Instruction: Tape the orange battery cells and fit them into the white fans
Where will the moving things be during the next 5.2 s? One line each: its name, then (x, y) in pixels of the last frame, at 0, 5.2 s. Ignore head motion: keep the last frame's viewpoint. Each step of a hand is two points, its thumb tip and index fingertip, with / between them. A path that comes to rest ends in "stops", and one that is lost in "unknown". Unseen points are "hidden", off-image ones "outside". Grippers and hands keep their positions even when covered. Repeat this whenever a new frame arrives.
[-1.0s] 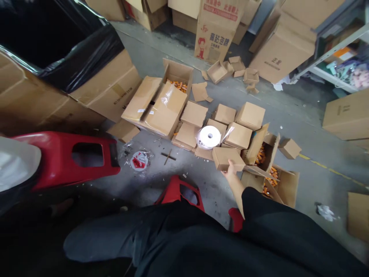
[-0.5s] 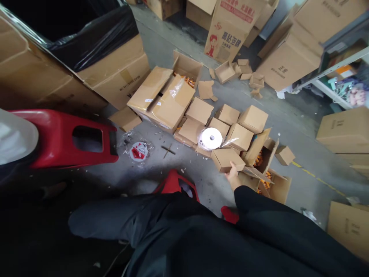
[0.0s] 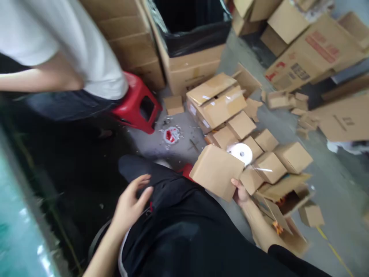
cardboard box of battery cells: (217, 172) outside
right hand: (230, 179)/(226, 174) outside

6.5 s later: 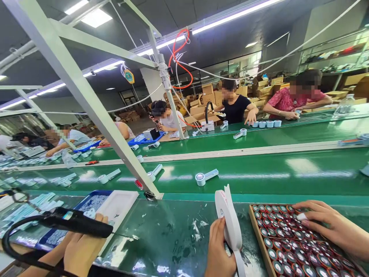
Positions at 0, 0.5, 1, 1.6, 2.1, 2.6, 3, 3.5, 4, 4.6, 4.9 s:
white foam tape roll: (228, 219) (221, 208) (221, 204) (221, 204) (220, 204) (221, 205) (228, 213) (228, 224) (198, 223) (201, 224) (201, 224)
bunch of orange battery cells: hidden hidden hidden (332, 219) (285, 210) stops
orange battery cell: hidden hidden hidden hidden (320, 241) (327, 242) (345, 244) (326, 228) outside (259, 158) (255, 166)
white handheld fan: (206, 177) (206, 177) (206, 177) (206, 177) (206, 177) (206, 177) (206, 177) (206, 177) (206, 177) (249, 168) (248, 168)
left hand: (235, 252)/(226, 219) (236, 230)/(222, 207) (237, 228)/(222, 205) (238, 229)/(222, 205) (239, 229)/(223, 207) (238, 232)/(228, 215) (241, 241)/(244, 225) (255, 263)/(248, 245) (212, 212)/(209, 201) (246, 175)/(245, 175) (247, 165)/(245, 167)
right hand: (303, 224)/(296, 219) (305, 216)/(300, 210) (299, 196)/(296, 193) (335, 196)/(320, 186) (300, 197)/(299, 192) (321, 249)/(320, 215) (326, 252)/(330, 246) (310, 239)/(302, 220) outside (259, 164)/(255, 155) (257, 173)/(251, 167)

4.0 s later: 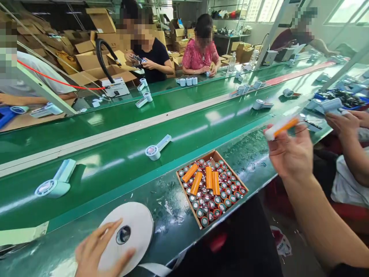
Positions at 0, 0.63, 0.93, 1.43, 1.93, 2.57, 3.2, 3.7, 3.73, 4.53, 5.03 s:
white foam tape roll: (124, 237) (129, 234) (129, 234) (129, 234) (125, 237) (145, 224) (168, 209) (169, 208) (168, 210) (152, 244) (152, 244)
orange battery cell: (284, 128) (175, 129) (175, 138) (186, 138) (201, 139) stops
orange battery cell: (216, 183) (216, 183) (216, 183) (216, 183) (216, 183) (216, 183) (222, 183) (217, 191) (219, 187) (253, 154) (159, 145)
white handheld fan: (157, 148) (171, 145) (169, 144) (170, 145) (193, 139) stops
white handheld fan: (56, 181) (56, 181) (56, 181) (56, 181) (56, 181) (56, 181) (56, 181) (56, 181) (56, 181) (108, 160) (146, 162)
left hand: (132, 222)/(127, 210) (171, 150)/(171, 150) (169, 140)/(169, 142) (174, 137)/(172, 139) (144, 227)/(144, 212) unknown
right hand: (281, 131)/(293, 116) (179, 136)/(174, 127) (180, 145)/(174, 140) (178, 151)/(176, 145) (241, 169)/(235, 165) outside (221, 193)/(220, 178) (217, 201)/(212, 176) (217, 198)/(213, 174) (253, 160)/(254, 147) (158, 149)/(153, 140)

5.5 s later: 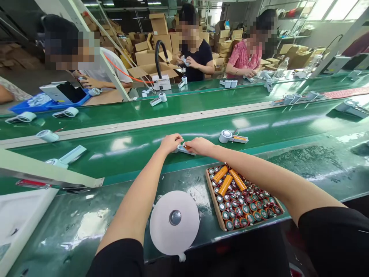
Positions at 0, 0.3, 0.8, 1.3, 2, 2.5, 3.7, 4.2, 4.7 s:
white foam tape roll: (175, 222) (175, 222) (175, 219) (186, 216) (203, 210) (191, 198) hidden (183, 194) (174, 190)
orange battery cell: (189, 147) (194, 147) (205, 146) stops
white handheld fan: (183, 148) (181, 146) (195, 144) stops
left hand: (185, 139)/(182, 141) (188, 136)/(184, 139) (168, 240)/(174, 209) unknown
right hand: (190, 151)/(188, 149) (187, 155)/(188, 150) (280, 191)/(273, 191) (263, 221)/(255, 215) outside (237, 276)/(236, 238) (233, 233)/(236, 239) (238, 233)/(243, 238) (240, 241)/(240, 229)

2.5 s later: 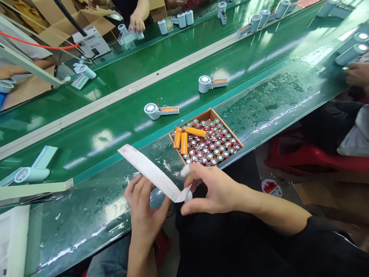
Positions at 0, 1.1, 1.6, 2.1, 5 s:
white foam tape roll: (150, 171) hidden (135, 171) (125, 171) hidden
right hand: (182, 219)/(187, 190) (178, 189)/(182, 192) (186, 186)/(191, 188) (181, 193)/(186, 182) (265, 144)/(267, 136)

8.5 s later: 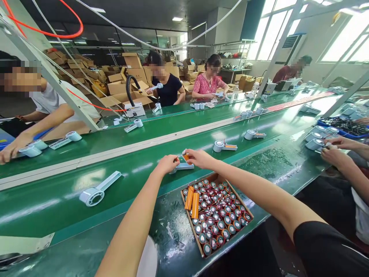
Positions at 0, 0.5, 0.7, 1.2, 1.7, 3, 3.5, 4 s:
white foam tape roll: (147, 260) (147, 260) (147, 260) (147, 260) (147, 260) outside (159, 262) (164, 255)
orange battery cell: (186, 157) hidden hidden hidden hidden (199, 157) stops
white handheld fan: (180, 166) (183, 165) (182, 164) (186, 166) (191, 165) (202, 164) stops
left hand: (182, 161)/(176, 163) (184, 159)/(180, 160) (185, 158)/(181, 159) (189, 157)/(186, 158) (193, 156)/(190, 157) (157, 255)/(158, 236) outside/(142, 263) (160, 257)/(153, 248)
right hand: (188, 162)/(183, 156) (187, 171)/(185, 165) (183, 168)/(186, 162) (192, 160)/(194, 161) (197, 161)/(196, 161) unknown

